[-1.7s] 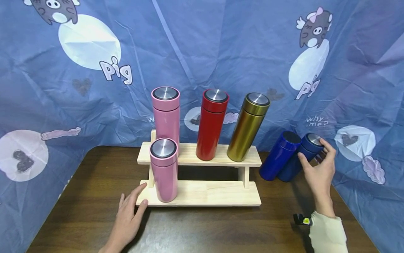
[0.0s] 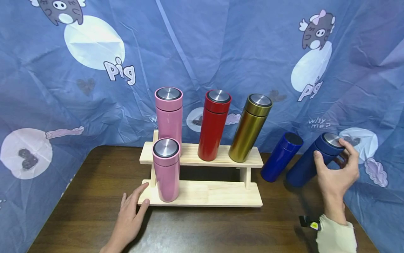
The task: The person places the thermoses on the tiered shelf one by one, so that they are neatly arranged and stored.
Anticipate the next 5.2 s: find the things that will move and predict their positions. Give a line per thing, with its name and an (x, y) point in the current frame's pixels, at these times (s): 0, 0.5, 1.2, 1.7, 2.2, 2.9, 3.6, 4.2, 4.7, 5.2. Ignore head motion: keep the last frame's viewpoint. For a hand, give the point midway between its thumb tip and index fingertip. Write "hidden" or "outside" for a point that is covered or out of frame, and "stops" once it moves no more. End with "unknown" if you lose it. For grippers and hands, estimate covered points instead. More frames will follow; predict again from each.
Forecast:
matte navy thermos with silver lid: (312, 162) (313, 161) (294, 165) (271, 170) (257, 174) (237, 175) (220, 171) (212, 172) stops
right hand: (322, 145) (322, 145) (301, 150) (278, 155) (263, 159) (240, 160) (222, 155) (214, 158) stops

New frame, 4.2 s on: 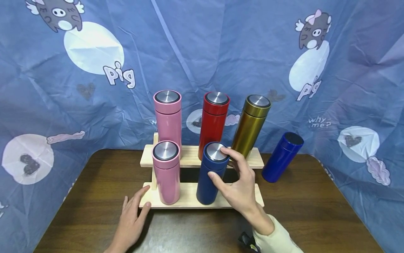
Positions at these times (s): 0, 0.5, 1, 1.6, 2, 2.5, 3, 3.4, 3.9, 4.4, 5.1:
right hand: (214, 159) (212, 158) (212, 159) (213, 159) (220, 158) (237, 153) (263, 147) (277, 143) (285, 142) (286, 142) (283, 144)

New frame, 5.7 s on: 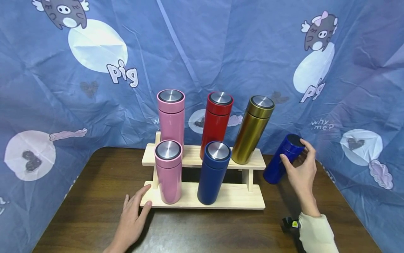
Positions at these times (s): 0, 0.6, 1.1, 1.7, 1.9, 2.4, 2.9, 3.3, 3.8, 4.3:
glossy blue thermos with black lid: (283, 160) (284, 159) (286, 159) (293, 158) (294, 158) (290, 161) (278, 167) (268, 170) (258, 173) (251, 175)
right hand: (285, 146) (286, 147) (290, 146) (298, 146) (298, 146) (294, 150) (283, 154) (273, 157) (262, 160) (255, 163)

